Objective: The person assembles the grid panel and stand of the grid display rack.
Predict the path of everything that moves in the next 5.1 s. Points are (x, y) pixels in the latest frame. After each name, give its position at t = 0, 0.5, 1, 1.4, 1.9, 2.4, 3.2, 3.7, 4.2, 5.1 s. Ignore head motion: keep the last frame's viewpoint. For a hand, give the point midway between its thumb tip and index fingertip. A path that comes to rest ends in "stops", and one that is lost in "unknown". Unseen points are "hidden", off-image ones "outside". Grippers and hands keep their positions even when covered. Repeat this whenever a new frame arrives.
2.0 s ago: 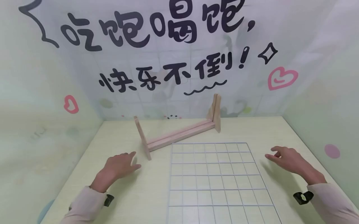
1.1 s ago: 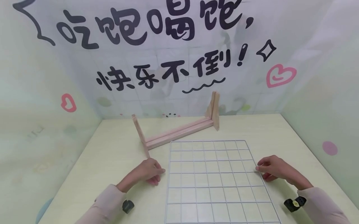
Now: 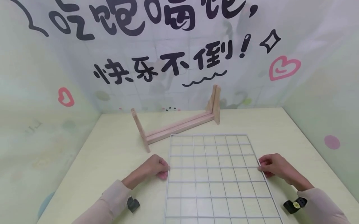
white wire grid panel: (215, 170) (215, 165) (211, 158) (208, 151) (205, 142) (204, 134) (204, 122) (203, 113) (205, 110) (210, 107)
left hand: (164, 169) (164, 161) (161, 149) (160, 140) (157, 125) (155, 121) (152, 116) (148, 111) (150, 106) (153, 103)
right hand: (253, 166) (252, 156) (251, 149) (249, 142) (246, 134) (246, 124) (247, 113) (243, 105) (215, 113) (199, 111)

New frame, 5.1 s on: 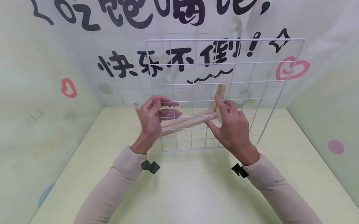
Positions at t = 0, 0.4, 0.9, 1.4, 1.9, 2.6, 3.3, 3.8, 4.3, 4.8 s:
white wire grid panel: (216, 105) (217, 103) (220, 100) (223, 97) (225, 95) (227, 91) (232, 87) (234, 82) (235, 75) (236, 66)
wooden rack stand: (184, 123) (184, 123) (184, 123) (184, 123) (184, 123) (184, 123) (190, 125) (194, 128) (202, 132) (206, 136)
left hand: (158, 98) (160, 98) (158, 91) (122, 92) (132, 117) (139, 121) (144, 117) (149, 117) (155, 118) (161, 120)
right hand: (205, 109) (208, 104) (211, 103) (214, 101) (215, 98) (217, 94) (221, 89) (223, 85) (224, 79) (223, 71)

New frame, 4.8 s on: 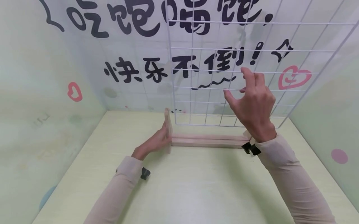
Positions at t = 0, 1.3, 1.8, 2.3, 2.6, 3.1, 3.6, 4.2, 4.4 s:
white wire grid panel: (241, 73) (239, 57) (239, 58) (239, 58) (239, 60) (235, 68) (233, 73) stops
wooden rack stand: (210, 141) (216, 147) stops
left hand: (165, 125) (167, 130) (168, 131) (167, 132) (167, 132) (168, 131) (167, 132) (166, 107) (164, 86)
right hand: (228, 78) (225, 64) (223, 66) (223, 67) (222, 68) (221, 73) (218, 76) (218, 79) (217, 79)

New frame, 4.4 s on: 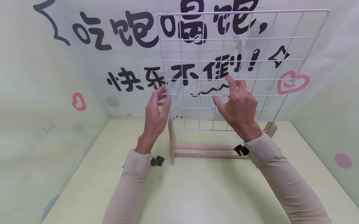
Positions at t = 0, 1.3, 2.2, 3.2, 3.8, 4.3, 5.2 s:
white wire grid panel: (228, 81) (230, 82) (230, 84) (229, 91) (229, 94) (229, 95) (228, 99)
left hand: (164, 93) (171, 78) (171, 80) (172, 87) (172, 90) (172, 91) (172, 96)
right hand: (215, 86) (289, 72) (284, 77) (281, 85) (279, 88) (278, 91) (276, 93)

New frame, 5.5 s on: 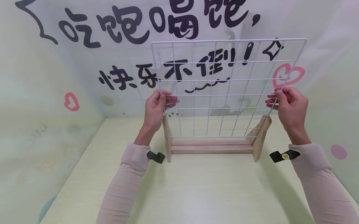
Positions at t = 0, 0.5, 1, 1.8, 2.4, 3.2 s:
white wire grid panel: (220, 96) (220, 99) (219, 102) (218, 105) (217, 109) (215, 110)
left hand: (164, 94) (164, 97) (164, 100) (164, 104) (164, 108) (163, 108)
right hand: (268, 90) (267, 93) (265, 96) (264, 100) (261, 102) (257, 104)

